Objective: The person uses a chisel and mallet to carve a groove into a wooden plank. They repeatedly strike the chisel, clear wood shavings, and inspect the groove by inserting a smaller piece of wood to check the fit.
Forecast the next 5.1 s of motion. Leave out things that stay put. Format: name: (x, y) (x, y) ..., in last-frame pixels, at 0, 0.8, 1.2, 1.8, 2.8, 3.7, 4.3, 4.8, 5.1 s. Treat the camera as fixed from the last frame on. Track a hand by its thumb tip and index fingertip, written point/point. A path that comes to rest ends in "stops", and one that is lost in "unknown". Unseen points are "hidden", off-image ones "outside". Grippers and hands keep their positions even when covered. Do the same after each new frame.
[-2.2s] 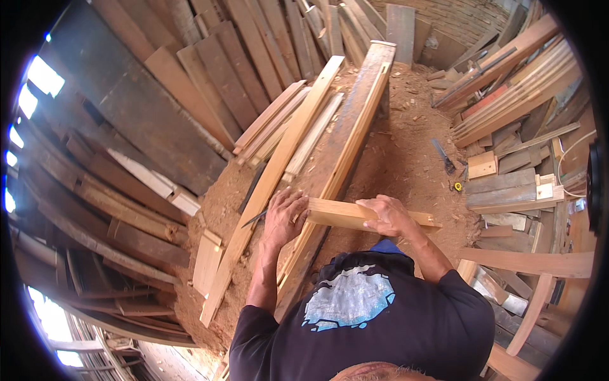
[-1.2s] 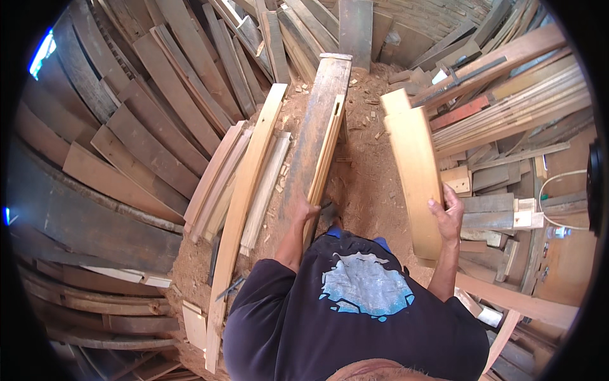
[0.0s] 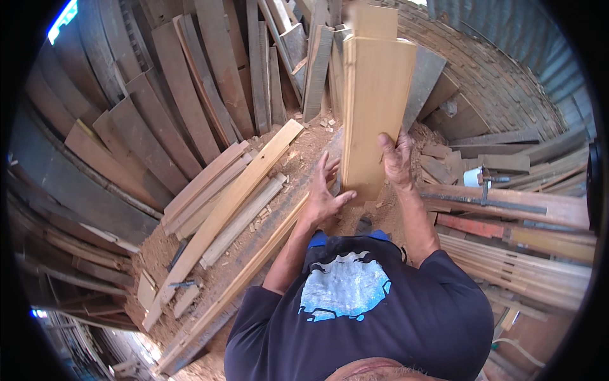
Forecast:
short wide wooden board with tenons: (375, 107) (300, 134) (279, 102) (289, 137) (300, 160) (326, 152) (283, 182) (320, 148) (358, 148)
long grooved wooden plank with mortises: (262, 257) (262, 257) (262, 257) (262, 257) (256, 261) (258, 240) (271, 237) (255, 240) (241, 242)
left hand: (351, 190)/(325, 152) (266, 121)/(244, 107) (304, 165)/(289, 150) (315, 180)/(303, 172) (314, 200)/(310, 193) (325, 199)/(316, 190) (318, 197)/(314, 190) (316, 198)/(315, 189) (318, 193)/(317, 191)
right hand: (381, 136)/(378, 128) (299, 108)/(290, 109) (286, 106)/(278, 96) (296, 137)/(284, 123) (328, 170)/(313, 160) (335, 182)/(327, 175) (347, 163)/(336, 157) (335, 174)/(323, 165) (344, 171)/(336, 165)

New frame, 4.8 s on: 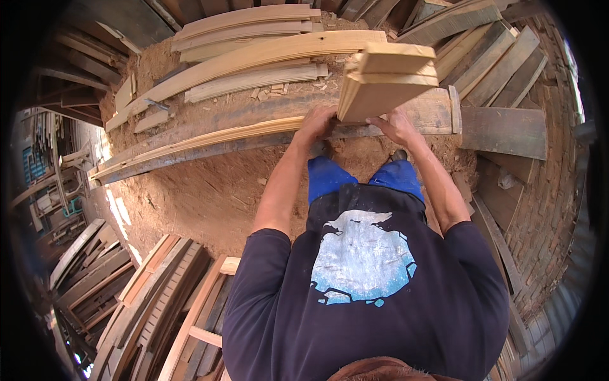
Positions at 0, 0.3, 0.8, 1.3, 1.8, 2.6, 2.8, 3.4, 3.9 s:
short wide wooden board with tenons: (383, 84) (415, 124) (428, 171) (416, 195) (409, 179) (365, 85) (359, 94) (359, 92) (361, 101)
long grooved wooden plank with mortises: (224, 135) (222, 132) (239, 126) (250, 130) (243, 131) (234, 132) stops
left hand: (334, 121)/(341, 113) (340, 119)/(340, 115) (342, 131)/(347, 122) (341, 138)/(344, 122) (338, 137)/(343, 120) (337, 119)/(340, 107) stops
right hand: (371, 123)/(369, 103) (381, 127)/(380, 113) (380, 137)/(375, 124) (372, 138)/(368, 125) (369, 134)/(369, 123) (379, 60)/(372, 34) (378, 61)/(369, 29) (377, 62)/(370, 28) (386, 62)/(378, 30)

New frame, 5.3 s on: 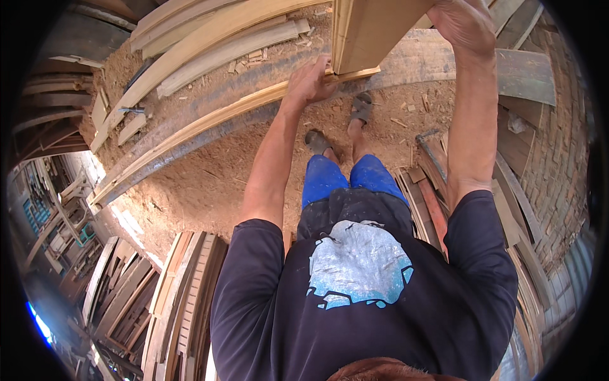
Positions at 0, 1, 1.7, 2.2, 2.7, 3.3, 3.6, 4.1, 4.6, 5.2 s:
short wide wooden board with tenons: (376, 29) (415, 30) (364, 47) (452, 94) (453, 141) (450, 136) (463, 120) (359, 33) (354, 39) (412, 25)
long grooved wooden plank with mortises: (219, 116) (218, 115) (219, 116) (230, 115) (242, 111) (241, 107) (230, 111) (216, 114) stops
left hand: (332, 83)/(328, 59) (317, 86)/(314, 75) (310, 84)/(308, 71) (314, 88)/(316, 83) (312, 95)/(313, 89) (309, 96)/(312, 89) (313, 95)/(313, 83) (311, 84)/(307, 70) (310, 84)/(306, 67) (307, 90)/(301, 75)
right hand: outside (371, 73)/(373, 60) (369, 55)/(373, 41) (381, 76)/(373, 69) (382, 93)/(379, 77) (377, 89)/(374, 73) (372, 82)/(372, 67) (375, 34)/(376, 8) (368, 27)/outside outside

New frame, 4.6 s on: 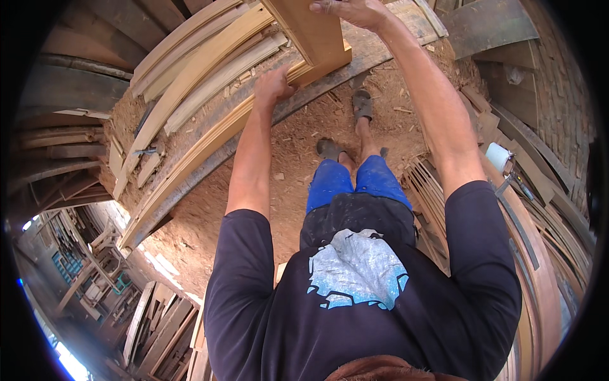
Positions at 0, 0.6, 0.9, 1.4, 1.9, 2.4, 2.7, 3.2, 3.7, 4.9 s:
short wide wooden board with tenons: (309, 24) outside outside (385, 17) (377, 1) outside outside outside outside outside
left hand: (297, 86)/(290, 72) (296, 93)/(287, 81) (292, 101)/(288, 84) (294, 104)/(291, 87) (295, 98)/(292, 86) (297, 97)/(292, 85) (296, 96)/(292, 86) (298, 95)/(293, 86) (295, 95)/(291, 83) (321, 77)/(316, 62)
right hand: (315, 9)/outside outside outside (402, 24)/(400, 22) (394, 8)/(389, 6) outside outside outside (332, 21)/(327, 13) (340, 40)/(334, 28)

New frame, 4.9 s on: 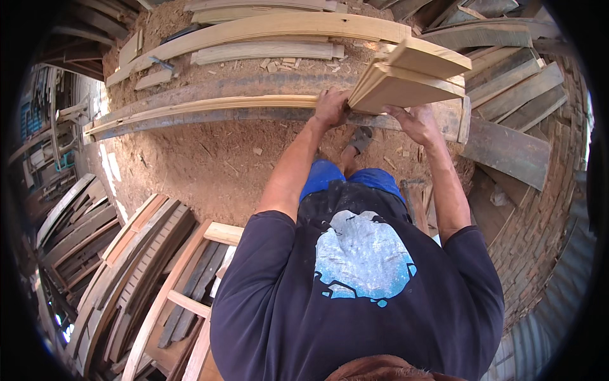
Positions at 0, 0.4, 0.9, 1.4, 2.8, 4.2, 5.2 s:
short wide wooden board with tenons: (409, 79) (414, 97) (418, 110) (419, 108) (401, 72) (374, 67) (444, 87)
left hand: (347, 110)/(352, 96) (348, 112)/(353, 98) (348, 113)/(351, 99) (349, 115)/(353, 96) (353, 110)/(357, 91) (350, 100)/(351, 86) (333, 118)/(330, 88)
right hand: (384, 109)/(387, 94) (372, 116)/(376, 103) (369, 118)/(375, 106) (370, 117)/(374, 105) (385, 92)/(395, 79) (381, 51)/(392, 26) (451, 104)/(453, 97)

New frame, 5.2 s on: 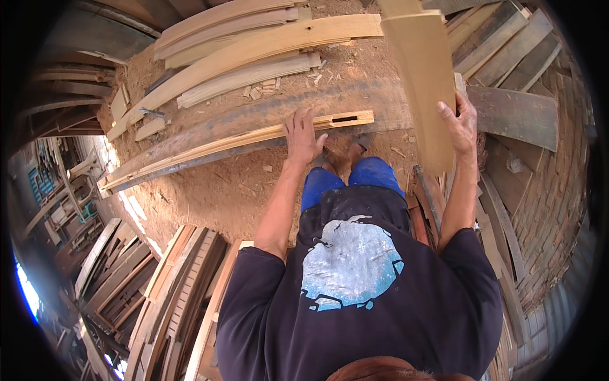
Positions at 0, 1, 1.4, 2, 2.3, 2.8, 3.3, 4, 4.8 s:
short wide wooden board with tenons: (423, 84) (193, 122) (197, 116) (183, 114) stops
long grooved wooden plank with mortises: (233, 142) (171, 166) (171, 166) (171, 166) (150, 172) stops
dark-handled mallet: (160, 81) (160, 81) (160, 81) (160, 81) (157, 85) (156, 86) (142, 120) (144, 139) (149, 143)
dark metal chisel: hidden (147, 144) (147, 144) (147, 144) (147, 144) (147, 144) (147, 144) (171, 138) (160, 150)
left hand: (323, 135)/(312, 108) (238, 168)/(232, 157) (235, 204)/(232, 200) (154, 166)/(156, 176) (158, 162)/(155, 173) (162, 166)/(159, 177) (146, 146)/(143, 147) (177, 134)/(179, 130) (170, 143)/(169, 136)
right hand: (435, 102)/(437, 89) (213, 113)/(222, 97) (210, 104)/(214, 89) (205, 90)/(205, 80) (182, 81)/(177, 68) (170, 84)/(176, 76) (161, 120)/(167, 115) (163, 143)/(168, 141) (166, 148)/(172, 145)

